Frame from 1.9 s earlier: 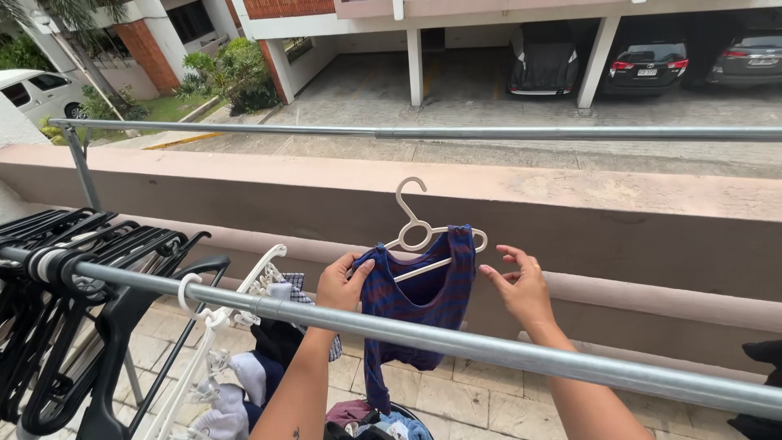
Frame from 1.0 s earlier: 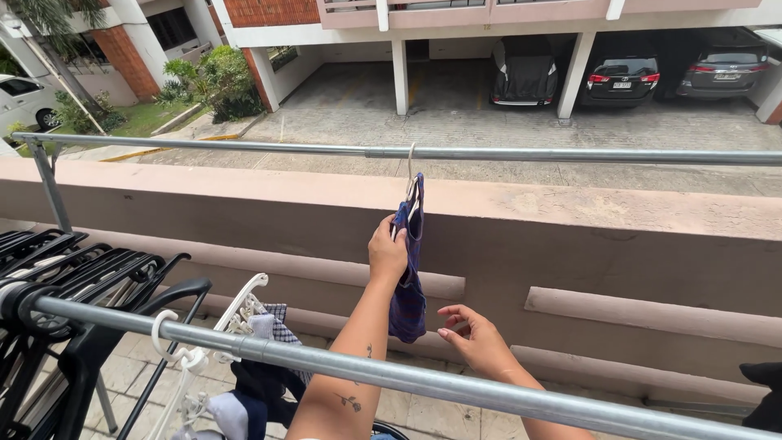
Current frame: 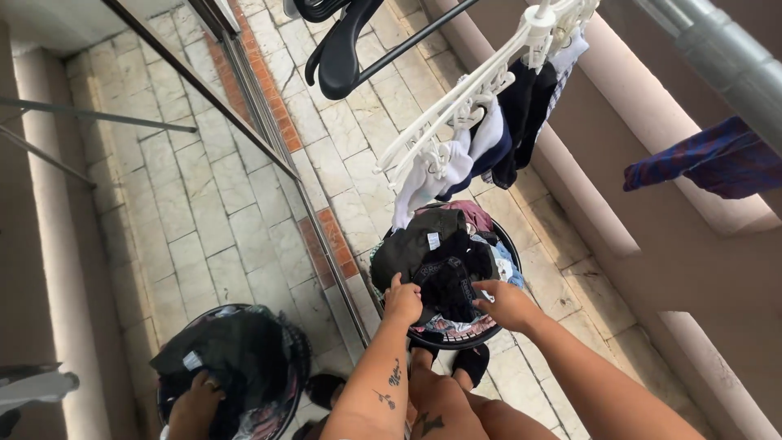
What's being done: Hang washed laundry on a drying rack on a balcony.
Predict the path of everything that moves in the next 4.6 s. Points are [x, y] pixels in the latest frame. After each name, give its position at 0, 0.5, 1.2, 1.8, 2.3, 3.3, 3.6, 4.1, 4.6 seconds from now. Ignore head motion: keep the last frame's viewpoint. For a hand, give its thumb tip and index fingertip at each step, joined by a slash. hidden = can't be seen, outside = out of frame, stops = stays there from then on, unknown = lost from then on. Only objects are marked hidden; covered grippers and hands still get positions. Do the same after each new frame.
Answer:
black Reebok boxer briefs: [450, 284] [448, 264] [462, 260] [449, 296] [505, 227] [549, 209] [554, 195] [502, 226] [521, 233]
left hand: [417, 295]/[421, 289] [431, 271]/[429, 269] [416, 251]/[431, 236] [418, 288]/[409, 271] [451, 276]/[468, 262] [499, 178]/[504, 184] [450, 206]/[501, 171] [384, 215]/[428, 187] outside
right hand: [475, 303]/[474, 284] [485, 306]/[482, 294] [515, 250]/[521, 243] [519, 298]/[503, 290] [659, 226]/[677, 174] [758, 166]/[730, 169] outside/[761, 188] [683, 239]/[635, 198] [559, 212]/[523, 171]

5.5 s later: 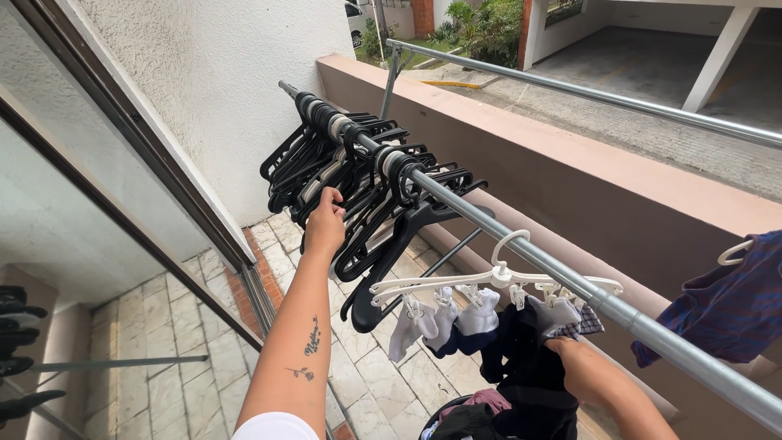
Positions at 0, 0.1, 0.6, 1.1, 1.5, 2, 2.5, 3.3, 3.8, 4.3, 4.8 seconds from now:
black Reebok boxer briefs: [538, 394] [541, 395] [546, 398] [566, 396] [641, 412] outside outside outside [679, 436] outside [671, 437]
thin grey hanger: hidden hidden hidden [320, 225] [404, 389] [703, 426] [676, 425] [643, 437] [673, 389] [671, 372] [641, 355]
left hand: [342, 211]/[345, 205] [345, 211]/[349, 207] [366, 217]/[360, 218] [289, 245]/[283, 252] [343, 379]/[352, 365] outside/[672, 436] outside outside [514, 402]/[519, 381] [562, 347]/[553, 346] [665, 409]/[653, 324]
right hand: [586, 378]/[548, 342] [587, 380]/[549, 343] [601, 389]/[564, 352] [623, 392]/[585, 344] [698, 417]/[646, 351] outside/[722, 395] [746, 432]/[726, 422] [696, 429]/[679, 420] [731, 385]/[717, 382] [746, 386]/[729, 393] [688, 355]/[683, 370]

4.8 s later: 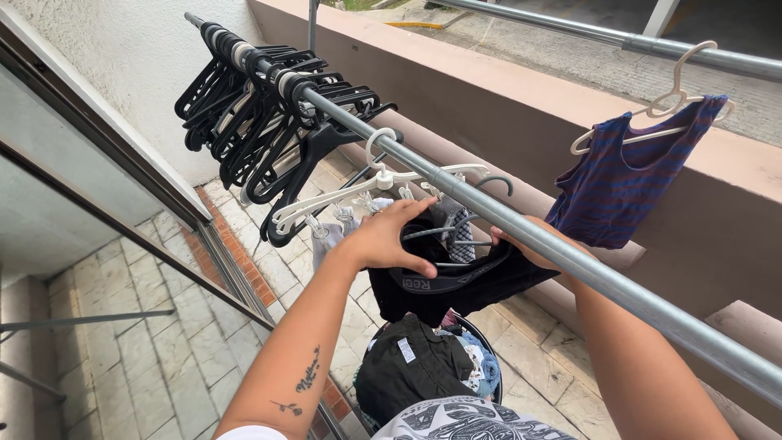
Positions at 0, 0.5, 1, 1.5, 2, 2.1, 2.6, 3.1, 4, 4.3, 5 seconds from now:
black Reebok boxer briefs: [458, 287] [464, 288] [454, 279] [481, 310] [539, 351] [572, 360] [638, 391] outside outside outside outside
thin grey hanger: [462, 235] [468, 233] [458, 238] [490, 270] [621, 314] [642, 329] [728, 393] outside outside outside outside
left hand: [434, 258]/[431, 194] [431, 236]/[428, 227] [414, 258]/[412, 249] [447, 279]/[442, 290] [552, 322]/[566, 334] [573, 338]/[573, 340] [618, 335]/[627, 344] [751, 376]/[762, 368] [780, 395]/[758, 409] outside/[765, 411] [711, 363]/[668, 359]
right hand: [493, 229]/[494, 244] [486, 230]/[490, 247] [503, 241]/[503, 238] [545, 260]/[534, 238] [612, 360]/[668, 340] [651, 365]/[687, 345] outside outside [638, 415]/[672, 426] [656, 415]/[663, 430] outside

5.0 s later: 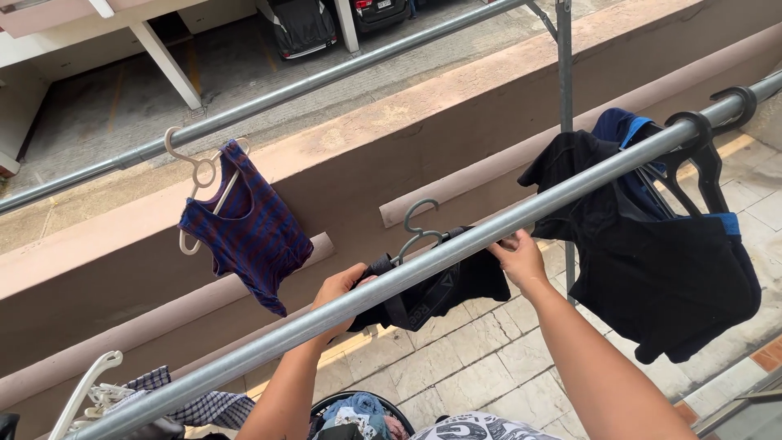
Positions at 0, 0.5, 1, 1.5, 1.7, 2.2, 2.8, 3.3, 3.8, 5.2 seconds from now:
black Reebok boxer briefs: [434, 287] [424, 308] [471, 310] [501, 326] [589, 317] [624, 270] [658, 261] [579, 281] hidden hidden
thin grey hanger: [422, 244] [443, 278] [449, 248] [542, 284] [610, 244] [638, 180] [653, 185] [569, 203] hidden hidden
dark olive shorts: [342, 433] [342, 433] [342, 433] [342, 433] [342, 433] [342, 433] [342, 433] [342, 433] [342, 433] outside
left hand: [377, 275]/[367, 296] [382, 297]/[385, 297] [402, 251]/[389, 270] [474, 332]/[490, 329] [566, 347]/[570, 321] [718, 276]/[681, 251] [687, 285]/[640, 259] [382, 348]/[379, 341] outside outside
right hand: [486, 240]/[497, 229] [490, 266]/[500, 239] [514, 246]/[505, 247] [562, 257]/[560, 246] [656, 235]/[656, 220] [746, 257]/[766, 215] [745, 222]/[773, 194] [366, 348]/[361, 345] outside outside

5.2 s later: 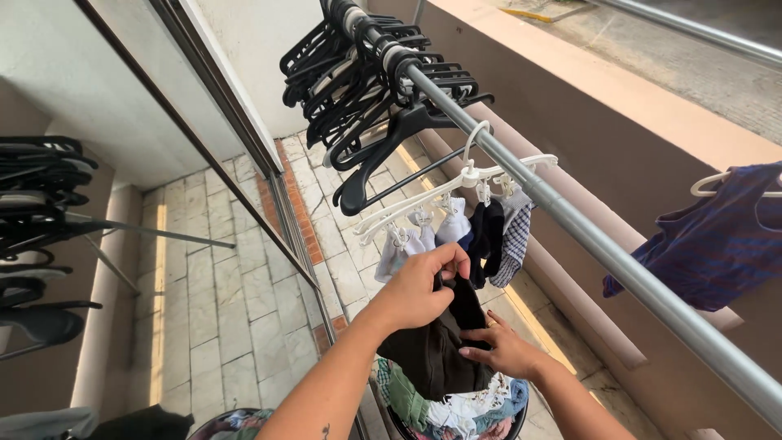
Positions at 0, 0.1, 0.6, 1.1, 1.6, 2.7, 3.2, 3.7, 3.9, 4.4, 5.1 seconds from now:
dark olive shorts: [440, 336] [443, 335] [511, 290] [520, 295] [526, 350] [535, 342] [548, 342] [534, 335] [540, 337] [546, 334] [538, 324]
black plastic hanger: hidden hidden hidden hidden hidden hidden hidden [376, 86] [372, 87] [375, 81] [228, 106]
left hand: [443, 290]/[455, 272] [440, 275]/[458, 270] [448, 253]/[434, 260] [429, 279]/[423, 268] [407, 220]/[441, 205] [360, 135]/[366, 122] [368, 97]/[367, 115] [358, 117]/[360, 103] [368, 119]/[356, 103] [363, 98]/[359, 93] [223, 172]/[228, 180]
right hand: [463, 354]/[454, 335] [472, 330]/[475, 315] [661, 290]/[652, 259] [682, 278]/[661, 260] [584, 324]/[561, 296] [583, 315]/[561, 288] [580, 314]/[563, 287] [580, 313]/[561, 287] [577, 314]/[560, 289] [580, 310]/[560, 281] [603, 300]/[581, 252]

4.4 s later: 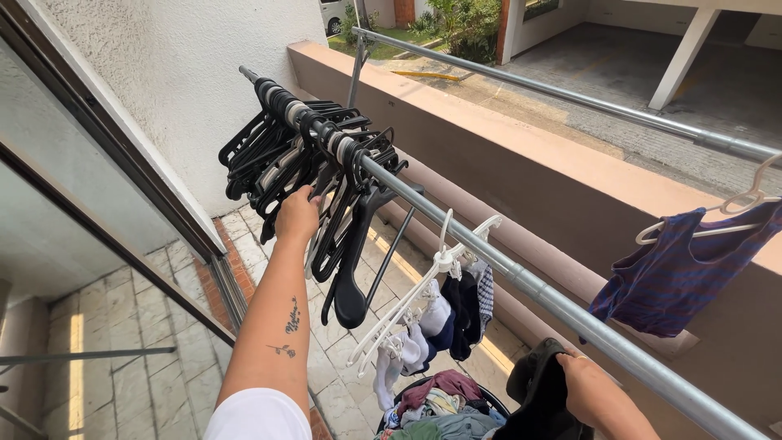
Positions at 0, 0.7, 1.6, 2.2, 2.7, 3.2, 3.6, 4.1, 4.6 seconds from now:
dark olive shorts: [538, 394] [551, 397] [559, 424] [565, 439] [547, 412] [569, 422] [576, 408] [550, 408] [560, 427]
black plastic hanger: [328, 177] [164, 249] [550, 372] [533, 371] [571, 350] [542, 353] [563, 326] [556, 322] [554, 321]
left hand: [317, 197]/[311, 191] [163, 334]/[171, 339] [512, 397]/[512, 380] [537, 419]/[528, 401] [405, 407]/[422, 372] [481, 381]/[504, 352] [515, 372]/[511, 351] [471, 324]/[467, 327] [511, 367]/[486, 345]
right hand: [588, 390]/[556, 356] [610, 378]/[572, 326] [580, 383]/[556, 354] [579, 386]/[561, 349] [608, 374]/[610, 361] [575, 370]/[583, 360] [607, 339]/[605, 333] [620, 375]/[615, 357] [636, 339]/[618, 325]

